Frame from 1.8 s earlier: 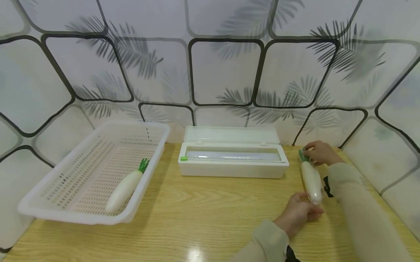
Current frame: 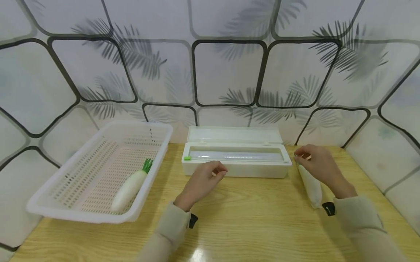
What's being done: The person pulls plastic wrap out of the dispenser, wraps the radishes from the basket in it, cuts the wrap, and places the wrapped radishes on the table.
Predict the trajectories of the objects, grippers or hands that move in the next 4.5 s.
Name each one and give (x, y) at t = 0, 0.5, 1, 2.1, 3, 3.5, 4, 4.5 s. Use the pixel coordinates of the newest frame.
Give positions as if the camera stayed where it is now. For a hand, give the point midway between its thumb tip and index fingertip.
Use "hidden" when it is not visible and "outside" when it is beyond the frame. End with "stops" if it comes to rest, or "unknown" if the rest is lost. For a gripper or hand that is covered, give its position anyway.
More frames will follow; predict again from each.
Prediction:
left hand: (227, 172) (212, 167) (198, 161) (196, 159) (196, 155) (197, 149) stops
right hand: (294, 157) (285, 161) (282, 160) (276, 162) (276, 159) (276, 149) stops

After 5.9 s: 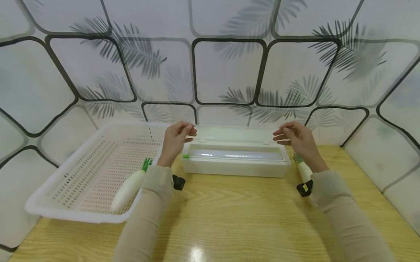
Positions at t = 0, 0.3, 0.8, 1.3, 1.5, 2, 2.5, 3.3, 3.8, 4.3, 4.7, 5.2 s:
clear plastic wrap: (235, 146) (235, 144) (235, 140) (236, 136) (237, 134) (238, 131) (239, 131) (240, 142) (242, 151) (240, 181) (239, 201) (238, 208)
left hand: (193, 126) (193, 122) (190, 114) (188, 104) (188, 100) (185, 88) (183, 90) (178, 117) (174, 141) (174, 206) (182, 246) (185, 255)
right hand: (279, 129) (281, 127) (286, 117) (290, 105) (292, 100) (302, 87) (308, 89) (324, 115) (330, 135) (329, 196) (309, 239) (290, 251)

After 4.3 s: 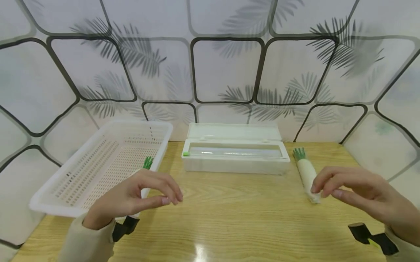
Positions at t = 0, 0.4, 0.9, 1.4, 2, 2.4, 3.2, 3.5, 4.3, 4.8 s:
clear plastic wrap: (240, 178) (239, 198) (238, 205) (238, 206) (237, 207) (237, 209) stops
left hand: (174, 202) (182, 241) (186, 250) (186, 251) (193, 246) (190, 250) (176, 210) (162, 187) (136, 173) (136, 176)
right hand: (326, 192) (307, 233) (289, 246) (287, 252) (278, 246) (275, 256) (275, 257) (275, 257) (280, 247) (278, 242)

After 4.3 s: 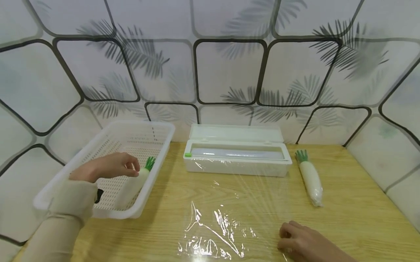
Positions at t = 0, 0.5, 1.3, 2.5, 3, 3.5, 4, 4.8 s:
white radish with green top: (133, 187) (133, 187) (132, 188) (134, 165) (139, 156) (150, 151) (164, 153) (182, 159)
left hand: (138, 173) (138, 176) (140, 177) (135, 165) (141, 156) (151, 154) (164, 156) (180, 162)

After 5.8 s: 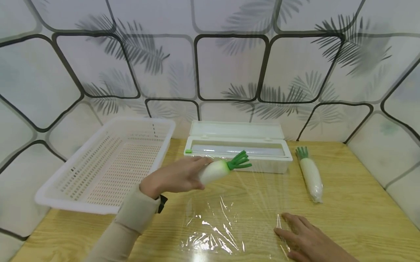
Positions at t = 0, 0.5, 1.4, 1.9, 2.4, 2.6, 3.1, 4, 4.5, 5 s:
white radish with green top: (213, 172) (222, 178) (235, 191) (239, 198) (241, 202) (242, 204) (243, 208) (241, 210) (236, 205) (236, 205)
left hand: (209, 176) (218, 182) (232, 193) (235, 200) (238, 206) (239, 207) (238, 211) (234, 213) (216, 199) (190, 238)

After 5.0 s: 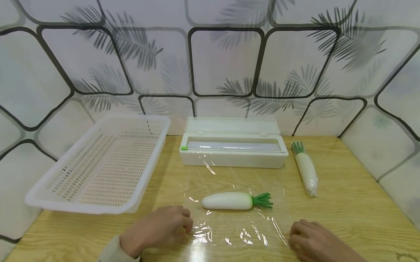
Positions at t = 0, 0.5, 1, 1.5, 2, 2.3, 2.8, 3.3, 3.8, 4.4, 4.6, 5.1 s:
clear plastic wrap: (235, 215) (235, 216) (235, 215) (235, 214) (236, 213) (236, 191) (236, 189) (235, 187) stops
left hand: (188, 236) (183, 245) (184, 242) (183, 235) (180, 233) (181, 227) (187, 211) (187, 199) (188, 193) (189, 189) stops
right hand: (291, 250) (290, 246) (288, 246) (287, 251) (294, 233) (293, 228) (290, 212) (287, 200) (285, 193) (281, 191) stops

